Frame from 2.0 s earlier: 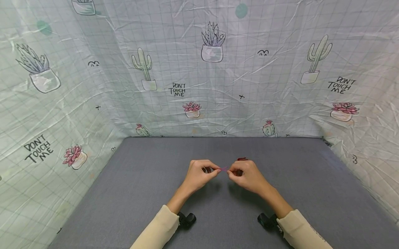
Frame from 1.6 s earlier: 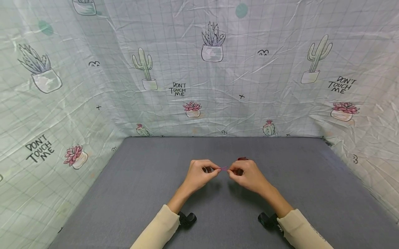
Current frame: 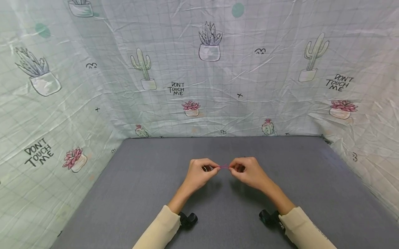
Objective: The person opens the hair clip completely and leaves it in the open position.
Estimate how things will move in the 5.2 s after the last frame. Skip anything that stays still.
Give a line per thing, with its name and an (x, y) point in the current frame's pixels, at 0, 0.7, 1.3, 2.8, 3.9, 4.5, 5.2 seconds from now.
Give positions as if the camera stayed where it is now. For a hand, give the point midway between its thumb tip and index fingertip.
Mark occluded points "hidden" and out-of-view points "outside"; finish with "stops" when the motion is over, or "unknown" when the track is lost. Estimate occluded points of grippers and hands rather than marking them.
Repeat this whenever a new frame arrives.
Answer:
pink snap hair clip: (224, 167) (228, 154) (226, 158) (226, 160) (224, 160) hidden hidden
left hand: (219, 169) (223, 156) (222, 159) (220, 161) (211, 156) (197, 161) (197, 162)
right hand: (229, 171) (232, 157) (230, 160) (229, 162) (226, 158) (207, 162) (204, 164)

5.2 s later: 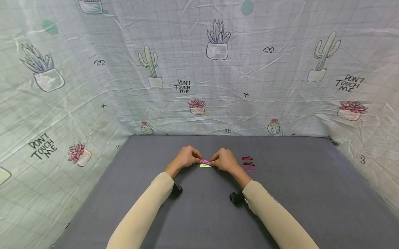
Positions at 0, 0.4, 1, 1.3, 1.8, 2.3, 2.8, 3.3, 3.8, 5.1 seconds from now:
pink snap hair clip: (206, 162) (205, 162) (211, 156) (218, 160) (228, 170) (230, 172) (231, 172) stops
left hand: (201, 161) (201, 161) (206, 157) (212, 161) (223, 172) (226, 174) stops
right hand: (208, 163) (208, 163) (214, 158) (222, 161) (232, 172) (233, 174) (233, 176) (233, 177) stops

